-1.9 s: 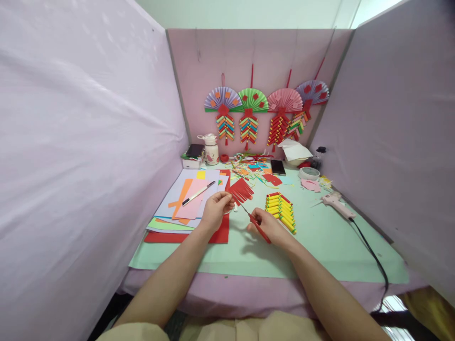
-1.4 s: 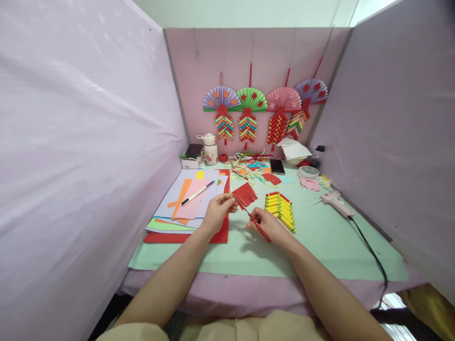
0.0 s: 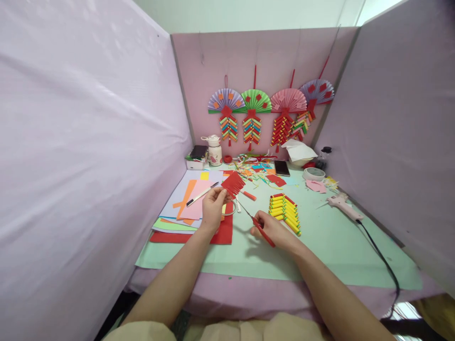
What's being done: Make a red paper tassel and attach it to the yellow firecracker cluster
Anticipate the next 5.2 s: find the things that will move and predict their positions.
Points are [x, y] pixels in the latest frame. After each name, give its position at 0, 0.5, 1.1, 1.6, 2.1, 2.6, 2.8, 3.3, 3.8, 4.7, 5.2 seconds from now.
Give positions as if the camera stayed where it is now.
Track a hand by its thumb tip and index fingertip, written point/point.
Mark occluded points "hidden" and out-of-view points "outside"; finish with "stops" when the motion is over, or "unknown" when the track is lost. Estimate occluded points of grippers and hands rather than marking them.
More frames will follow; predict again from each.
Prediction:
red fringed paper: [233, 184] [233, 183] [239, 187] [239, 189] [239, 188] [238, 189] [242, 190] [243, 191] [241, 192] [234, 187] [234, 186]
left hand: [227, 190]/[225, 192] [227, 190]/[226, 192] [232, 193]/[231, 195] [232, 193]/[231, 196] [232, 193]/[231, 195] [232, 192]/[231, 195] [234, 194]/[233, 196] [236, 195]/[234, 198] [233, 192]/[233, 195] [226, 189]/[226, 193] [225, 188]/[224, 192]

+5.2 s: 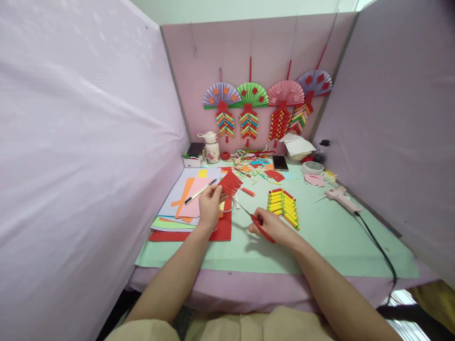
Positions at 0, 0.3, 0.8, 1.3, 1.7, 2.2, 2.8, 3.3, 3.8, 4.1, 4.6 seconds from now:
red fringed paper: [231, 183] [234, 185] [235, 186] [235, 186] [235, 186] [236, 186] [238, 187] [240, 188] [240, 188] [239, 189] [229, 184]
red-handled scissors: [254, 220] [254, 219] [254, 219] [254, 220] [254, 219] [255, 219] [255, 219] [255, 219] [255, 219] [255, 219] [279, 213]
left hand: [223, 185]/[222, 189] [226, 187]/[225, 191] [227, 187]/[227, 191] [227, 187]/[226, 191] [227, 188]/[226, 192] [227, 188]/[226, 192] [229, 188]/[228, 192] [231, 190]/[230, 194] [231, 190]/[230, 194] [231, 190]/[230, 194] [220, 186]/[219, 189]
right hand: [249, 228]/[258, 225] [249, 228]/[258, 224] [249, 227]/[258, 224] [249, 226]/[258, 224] [248, 226]/[260, 224] [250, 226]/[260, 224] [250, 227]/[258, 224] [249, 225]/[258, 223] [248, 224]/[260, 223] [249, 225]/[259, 224] [274, 219]/[283, 219]

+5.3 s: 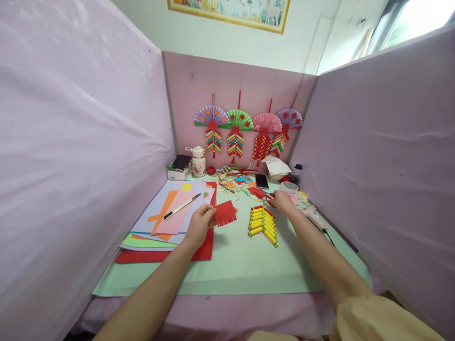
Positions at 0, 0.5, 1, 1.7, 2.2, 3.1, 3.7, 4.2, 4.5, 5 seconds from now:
red fringed paper: [225, 213] [232, 221] [230, 225] [231, 216] [221, 211] [235, 232] [243, 236] [247, 233] stops
yellow paper firecracker cluster: [262, 223] [262, 223] [262, 223] [262, 223] [262, 223] [247, 208] [251, 206] stops
left hand: [218, 209]/[214, 213] [226, 217]/[223, 221] [230, 220]/[228, 225] [232, 221]/[230, 222] [220, 213]/[221, 212] [233, 233]/[233, 231] [229, 227]/[231, 227] [246, 248]/[253, 243] [237, 237]/[242, 233] [251, 264]/[254, 244]
right hand: [269, 200]/[272, 199] [243, 204]/[239, 206] [234, 217]/[236, 223] [242, 211]/[238, 213] [266, 240]/[272, 215] [249, 210]/[251, 205] [246, 229]/[248, 231] [249, 226]/[250, 222] [243, 240]/[245, 232] [253, 227]/[250, 225]

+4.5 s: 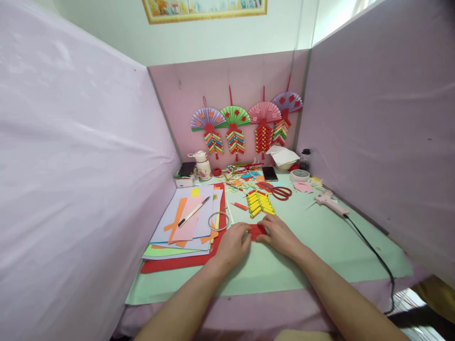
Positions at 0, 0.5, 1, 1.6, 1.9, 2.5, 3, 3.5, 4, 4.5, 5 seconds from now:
thin white tape roll: [218, 222] [218, 222] [218, 222] [230, 206] [252, 205] [249, 213] [248, 212] [241, 214] [240, 214] [248, 212] [239, 242]
left hand: [249, 235]/[254, 230] [267, 261]/[268, 240] [240, 224]/[239, 222] [226, 211]/[229, 213] [245, 211]/[245, 212] [246, 214]/[247, 214] [250, 217]/[249, 212] [251, 222]/[253, 221] [250, 224]/[252, 222] [248, 212]/[248, 217] [256, 225]/[249, 236]
right hand: [257, 237]/[257, 228] [265, 222]/[261, 221] [261, 225]/[261, 225] [259, 224]/[252, 221] [262, 202]/[257, 198] [259, 211]/[256, 208] [259, 210]/[258, 211] [254, 216]/[254, 216] [255, 216]/[255, 217] [258, 211]/[258, 215] [268, 225]/[266, 229]

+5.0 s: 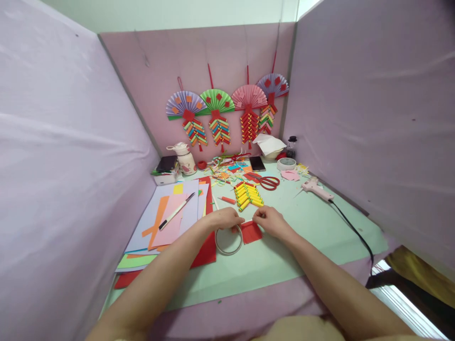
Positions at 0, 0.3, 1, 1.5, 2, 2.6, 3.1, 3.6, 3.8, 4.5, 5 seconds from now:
left hand: [245, 221]/[238, 232] [244, 225]/[238, 233] [242, 226]/[238, 233] [242, 227]/[238, 233] [242, 228]/[239, 233] [242, 226]/[237, 234] [242, 226]/[235, 233] [234, 226]/[236, 230] stops
right hand: [257, 219]/[255, 223] [257, 220]/[255, 224] [256, 221]/[257, 224] [254, 222]/[256, 222] [263, 217]/[256, 216] [254, 229]/[253, 231] [254, 230]/[250, 229] [254, 229]/[249, 228] [252, 230]/[247, 228] [260, 201]/[256, 200] [266, 185]/[270, 183]

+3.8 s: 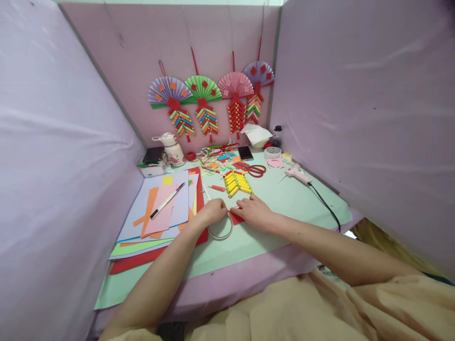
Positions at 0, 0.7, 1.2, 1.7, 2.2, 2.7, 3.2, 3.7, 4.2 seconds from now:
red-handled scissors: [252, 170] [252, 170] [251, 169] [262, 207] [253, 214] [252, 215] [252, 215] [252, 217] [255, 171]
thin white tape roll: [220, 224] [220, 226] [220, 226] [220, 226] [220, 225] [220, 225] [220, 225] [208, 222] [210, 215]
left hand: [223, 211]/[225, 213] [223, 211]/[224, 212] [222, 211]/[224, 213] [223, 212]/[225, 213] [223, 211]/[225, 212] [223, 211]/[225, 213] [223, 211]/[225, 214] [217, 208]/[216, 211] [218, 198]/[215, 201]
right hand: [240, 213]/[235, 212] [247, 186]/[243, 186] [252, 173]/[257, 171] [266, 214]/[263, 204] [257, 217]/[256, 212] [253, 218]/[257, 215] [257, 218]/[260, 219] [256, 219]/[256, 216] [257, 174]/[260, 174]

